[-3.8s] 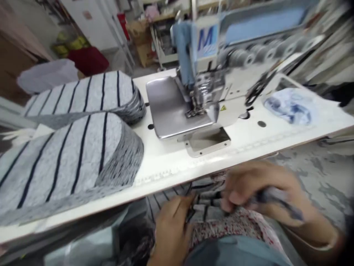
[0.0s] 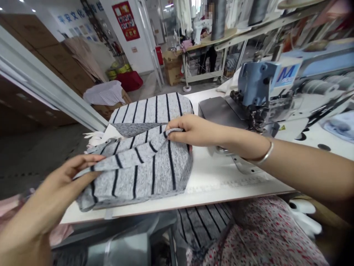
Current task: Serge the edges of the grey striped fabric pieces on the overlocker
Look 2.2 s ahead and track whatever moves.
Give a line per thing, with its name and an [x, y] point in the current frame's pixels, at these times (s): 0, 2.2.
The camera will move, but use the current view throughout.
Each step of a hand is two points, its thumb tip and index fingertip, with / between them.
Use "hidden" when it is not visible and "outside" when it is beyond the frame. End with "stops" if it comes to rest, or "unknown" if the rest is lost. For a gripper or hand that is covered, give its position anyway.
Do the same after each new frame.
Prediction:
right hand: [167, 137]/[169, 143] [258, 161]/[245, 146]

